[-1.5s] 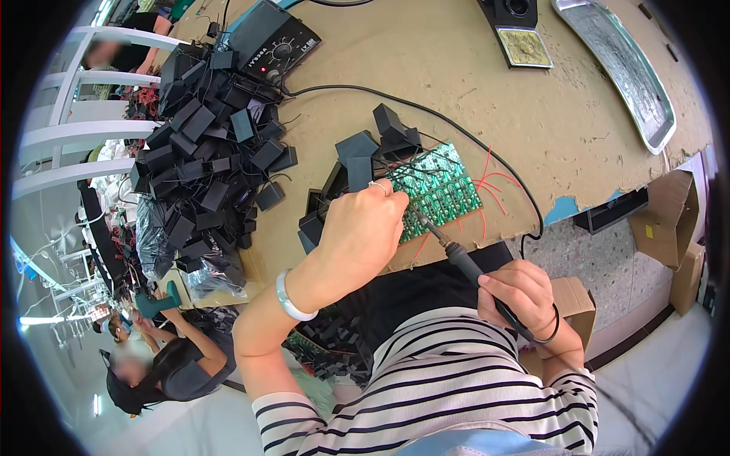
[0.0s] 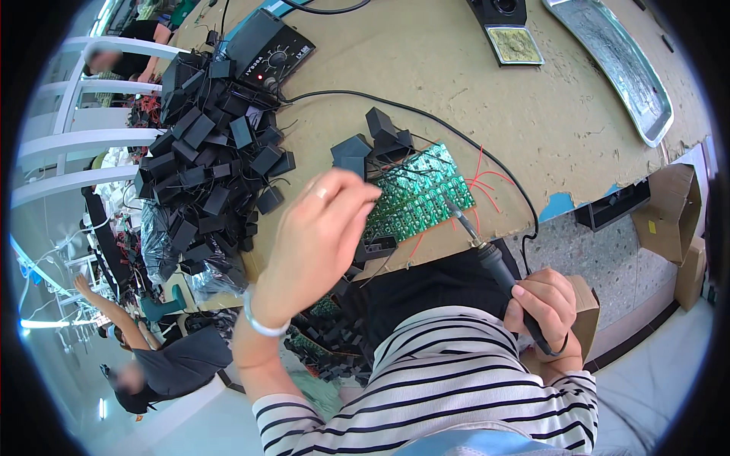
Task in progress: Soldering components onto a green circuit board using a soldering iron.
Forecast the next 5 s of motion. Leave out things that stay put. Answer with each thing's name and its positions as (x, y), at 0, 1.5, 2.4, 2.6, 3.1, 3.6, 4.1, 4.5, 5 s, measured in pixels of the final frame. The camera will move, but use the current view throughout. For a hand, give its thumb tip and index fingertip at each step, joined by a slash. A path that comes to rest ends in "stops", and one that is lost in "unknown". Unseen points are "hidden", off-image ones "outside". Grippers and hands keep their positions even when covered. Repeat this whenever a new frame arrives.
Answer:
soldering iron: (497, 267) (470, 281) (491, 275) (492, 274) (499, 268) (496, 267) (489, 266) (477, 263) (470, 263)
black plastic casing with wires: (378, 247) hidden hidden hidden (365, 257) (365, 257) (365, 257) hidden hidden
black plastic casing with wires: (270, 201) (270, 201) (270, 201) (270, 201) (272, 195) (252, 210) (334, 218) hidden hidden
left hand: (365, 216)/(372, 204) (398, 240)/(400, 232) (400, 239)/(398, 243) (395, 238)/(395, 244) (274, 186)/(266, 184) (284, 215)/(278, 206) (363, 203)/(365, 197) (408, 193)/(404, 189) (410, 193)/(405, 190)
right hand: (510, 292)/(515, 288) (489, 296)/(486, 292) (506, 297)/(510, 292) (506, 296)/(509, 291) (517, 296)/(519, 292) (511, 291)/(513, 287) (504, 286)/(506, 283) (495, 281)/(495, 276) (487, 280)/(487, 276)

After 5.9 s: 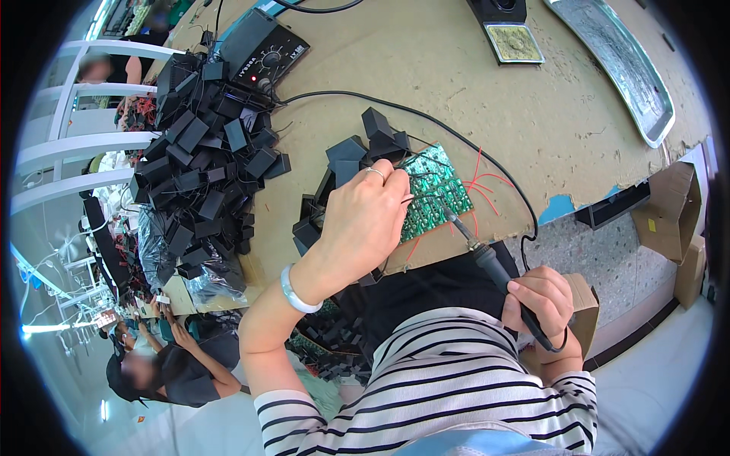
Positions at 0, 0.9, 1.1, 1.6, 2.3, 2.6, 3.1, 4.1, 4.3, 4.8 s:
soldering iron: (493, 267) (482, 282) (480, 282) (478, 282) (475, 283) (485, 287) (497, 276) stops
black plastic casing with wires: hidden hidden hidden hidden hidden hidden hidden hidden (282, 202) (278, 216)
left hand: (406, 198)/(401, 194) (402, 231)/(412, 222) (406, 229)/(412, 222) (400, 235)/(409, 217) (400, 226)/(407, 216) (404, 228)/(406, 223) (402, 225)/(405, 222) (283, 172)/(265, 173) (267, 176)/(237, 174) (263, 207)/(235, 214)
right hand: (506, 289)/(511, 285) (498, 301)/(500, 298) (498, 302)/(499, 299) unknown

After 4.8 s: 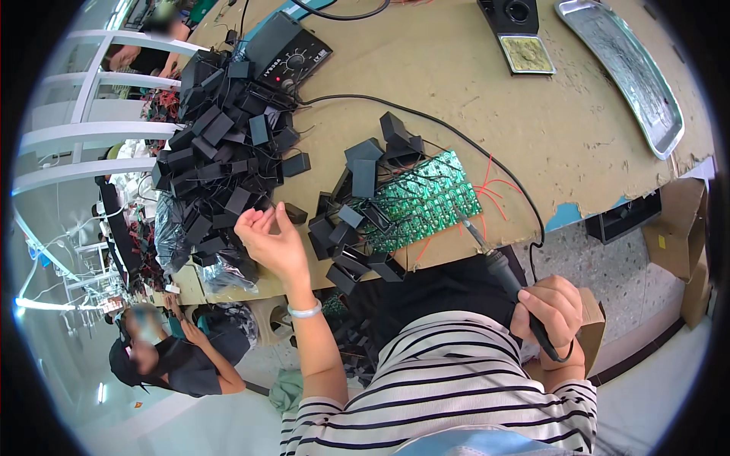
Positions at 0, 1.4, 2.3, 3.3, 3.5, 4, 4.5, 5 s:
soldering iron: (504, 275) (491, 267) (483, 268) (536, 279) (537, 278) (502, 286) (491, 283) (502, 287)
left hand: (281, 204)/(252, 208) (422, 205)/(418, 204) (421, 205)/(418, 208) (416, 203)/(419, 202) (425, 210)/(436, 199) (429, 219)/(431, 215) stops
right hand: (517, 298)/(523, 294) (505, 286)/(507, 282) (498, 287)/(497, 282) (547, 303)/(553, 299) (549, 304)/(552, 299) (516, 308)/(521, 303) (506, 303)/(507, 299) (514, 308)/(517, 304)

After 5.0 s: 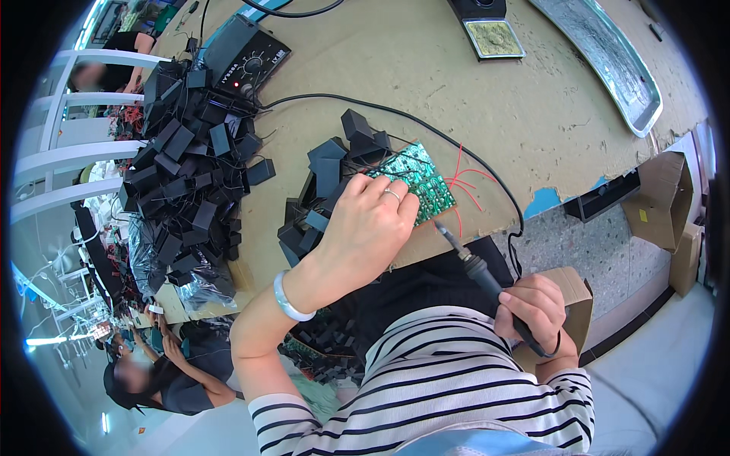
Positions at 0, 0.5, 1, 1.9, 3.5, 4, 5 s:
soldering iron: (484, 278) (491, 273) (501, 268) (493, 268) (477, 257) (469, 258) (470, 256)
black plastic casing with wires: (260, 172) (260, 172) (258, 184) (254, 204) hidden hidden hidden
left hand: (404, 215)/(401, 210) (399, 217)/(404, 211) (315, 166)/(313, 159) (244, 203)/(185, 205) (389, 190)/(396, 181) (393, 193)/(392, 185) (395, 195)/(397, 182)
right hand: (498, 299)/(501, 295) (506, 294)/(510, 291) (515, 290)/(520, 288) (514, 288)/(516, 285) (491, 275)/(494, 271) (484, 276)/(484, 275) (484, 277)/(486, 272)

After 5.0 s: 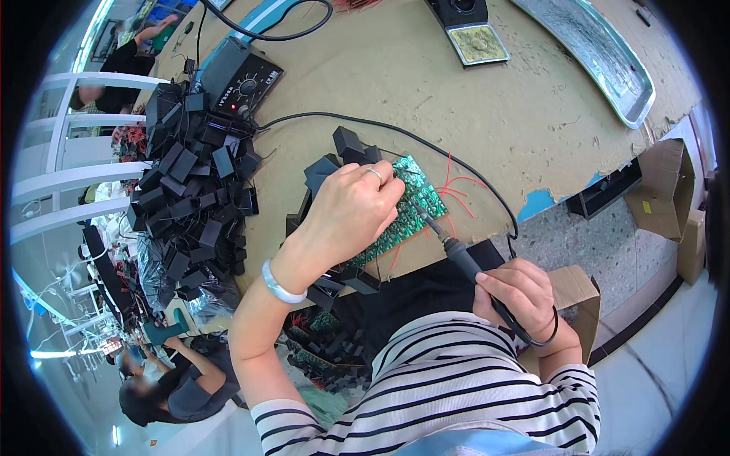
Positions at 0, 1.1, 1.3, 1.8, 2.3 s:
soldering iron: (465, 262) (489, 268) (490, 268) (493, 272) (484, 285)
left hand: (390, 206)/(391, 194) (386, 203)/(388, 192) (385, 201)/(388, 192) (375, 211)/(397, 193) (397, 231)/(408, 220)
right hand: (481, 282)/(481, 277) (504, 292)/(504, 288) (504, 293)/(505, 289) (505, 297)/(508, 293) (497, 306)/(500, 302)

